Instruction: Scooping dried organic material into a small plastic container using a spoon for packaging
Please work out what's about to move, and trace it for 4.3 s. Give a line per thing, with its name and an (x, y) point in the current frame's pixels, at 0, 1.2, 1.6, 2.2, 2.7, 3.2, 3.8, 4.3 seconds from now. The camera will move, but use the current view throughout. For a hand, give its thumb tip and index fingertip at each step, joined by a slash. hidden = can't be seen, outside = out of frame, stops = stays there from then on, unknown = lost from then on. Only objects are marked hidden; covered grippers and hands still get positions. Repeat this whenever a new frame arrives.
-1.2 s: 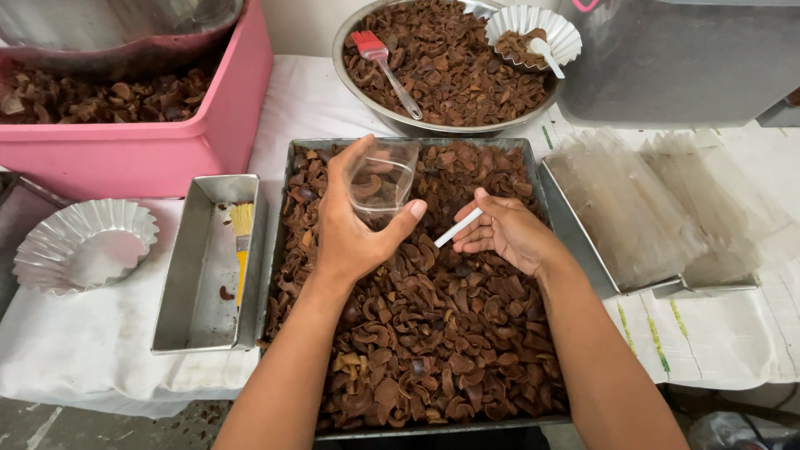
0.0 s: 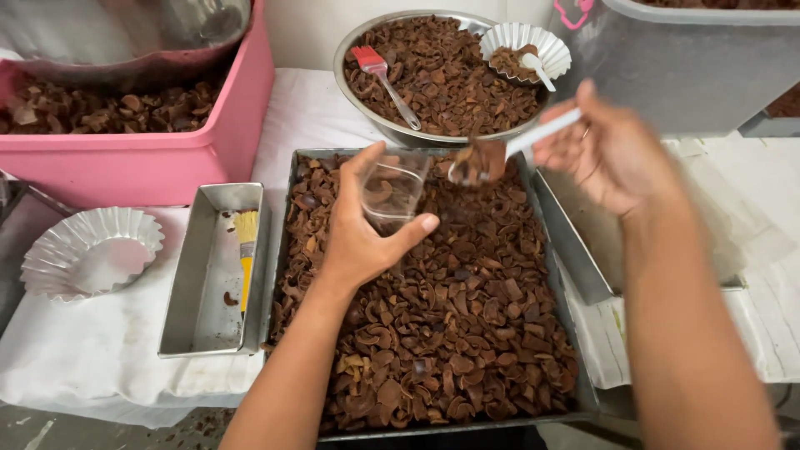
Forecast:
small clear plastic container: (394, 193) (404, 202) (400, 201) (365, 186) (360, 186) (333, 178) (401, 194) (404, 199)
white plastic spoon: (515, 144) (454, 160) (456, 163) (450, 244) (445, 246) (449, 240) (524, 140) (481, 111)
left hand: (432, 225)/(382, 146) (438, 227)/(393, 157) (437, 227)/(391, 158) (406, 202)/(351, 143) (401, 200)/(341, 142) (377, 193)/(305, 140) (439, 228)/(386, 153) (444, 228)/(387, 152)
right hand: (585, 85)/(539, 123) (480, 122)/(459, 147) (513, 119)/(483, 140) (474, 197)/(455, 227) (467, 204)/(447, 233) (484, 196)/(460, 221) (582, 75)/(540, 116) (540, 14)/(497, 80)

